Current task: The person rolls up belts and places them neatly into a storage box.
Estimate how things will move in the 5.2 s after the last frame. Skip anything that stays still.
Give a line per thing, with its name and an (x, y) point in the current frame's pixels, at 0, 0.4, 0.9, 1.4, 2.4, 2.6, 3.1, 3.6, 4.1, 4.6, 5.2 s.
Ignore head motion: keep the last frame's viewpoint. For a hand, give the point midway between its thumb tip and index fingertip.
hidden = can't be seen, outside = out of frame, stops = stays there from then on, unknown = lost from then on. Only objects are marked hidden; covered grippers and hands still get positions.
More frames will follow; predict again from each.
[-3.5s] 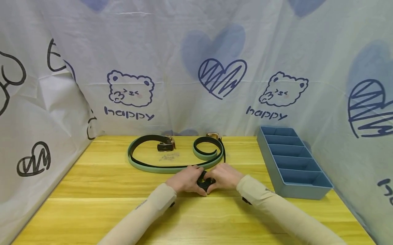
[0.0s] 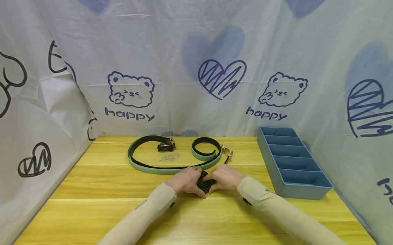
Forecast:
right hand: (204, 184) (204, 183) (205, 182) (204, 182) (221, 165) (221, 164) (215, 167) (206, 179) (203, 183) (205, 183) (206, 186)

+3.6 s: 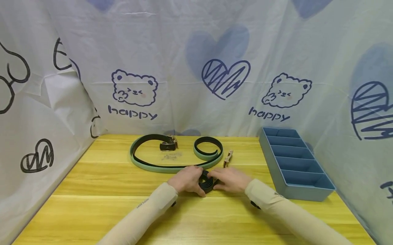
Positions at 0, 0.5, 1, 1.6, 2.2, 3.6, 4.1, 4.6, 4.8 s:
black belt with gold buckle: (206, 182) (206, 182) (209, 181) (211, 183) (216, 183) (223, 181) (224, 179) stops
left hand: (202, 183) (204, 182) (207, 181) (208, 185) (214, 187) (220, 182) (220, 174) stops
right hand: (208, 179) (205, 183) (207, 183) (208, 185) (212, 187) (220, 182) (222, 182) (221, 178) (222, 173)

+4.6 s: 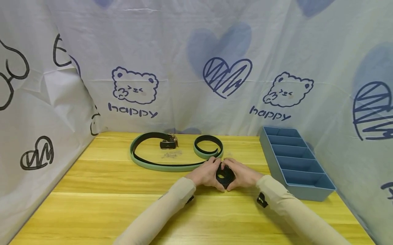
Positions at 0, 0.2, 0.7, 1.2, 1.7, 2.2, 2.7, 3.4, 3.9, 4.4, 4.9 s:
black belt with gold buckle: (225, 176) (224, 175) (226, 175) (226, 178) (226, 172) (227, 160) (238, 150) (260, 141) (277, 138) (290, 137) (286, 141)
left hand: (221, 173) (221, 172) (222, 170) (219, 174) (225, 174) (229, 162) (235, 149) (256, 141) (267, 151) (278, 175) (283, 182)
right hand: (221, 176) (223, 172) (220, 177) (223, 181) (220, 176) (223, 160) (231, 148) (252, 138) (270, 135) (282, 135) (278, 139)

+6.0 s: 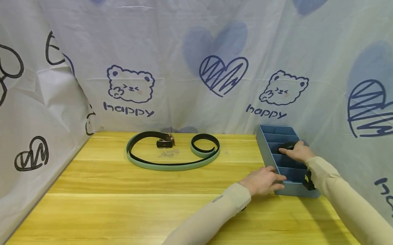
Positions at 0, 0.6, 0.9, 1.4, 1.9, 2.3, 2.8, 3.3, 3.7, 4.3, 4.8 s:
left hand: (280, 181) (280, 181) (279, 181) (271, 176) (237, 165) (209, 160) (201, 161) (194, 162) stops
right hand: (284, 146) (287, 149) (285, 149) (274, 140) (241, 151) (222, 156) (211, 156) (218, 151) (229, 146) (232, 141) (238, 135)

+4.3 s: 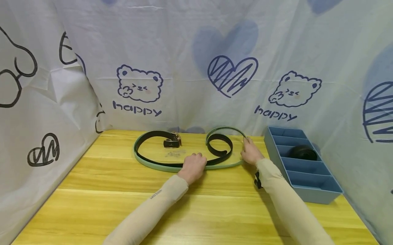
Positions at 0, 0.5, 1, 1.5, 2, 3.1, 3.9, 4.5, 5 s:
green belt: (171, 169) (171, 170) (169, 171) (167, 172) (164, 176) (163, 178) (160, 178) (159, 179) (157, 177)
left hand: (201, 162) (200, 165) (197, 170) (202, 178) (203, 183) (221, 176) (222, 175) (225, 176) (227, 179)
right hand: (240, 143) (245, 136) (259, 141) (253, 154) (248, 164) (235, 164) (226, 165) (224, 167) (229, 164)

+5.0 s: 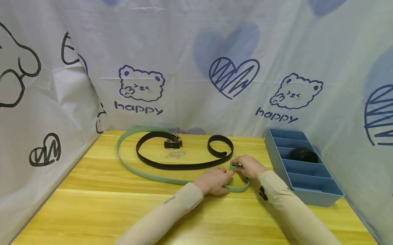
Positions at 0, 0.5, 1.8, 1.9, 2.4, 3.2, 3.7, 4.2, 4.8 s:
green belt: (157, 178) (148, 181) (143, 185) (143, 185) (142, 186) (140, 190) stops
left hand: (228, 181) (233, 175) (225, 171) (227, 172) (229, 173) (225, 172) (225, 172) (225, 171) (228, 170)
right hand: (229, 165) (234, 162) (233, 165) (233, 164) (231, 169) (230, 171) (233, 172) (234, 172) (229, 173)

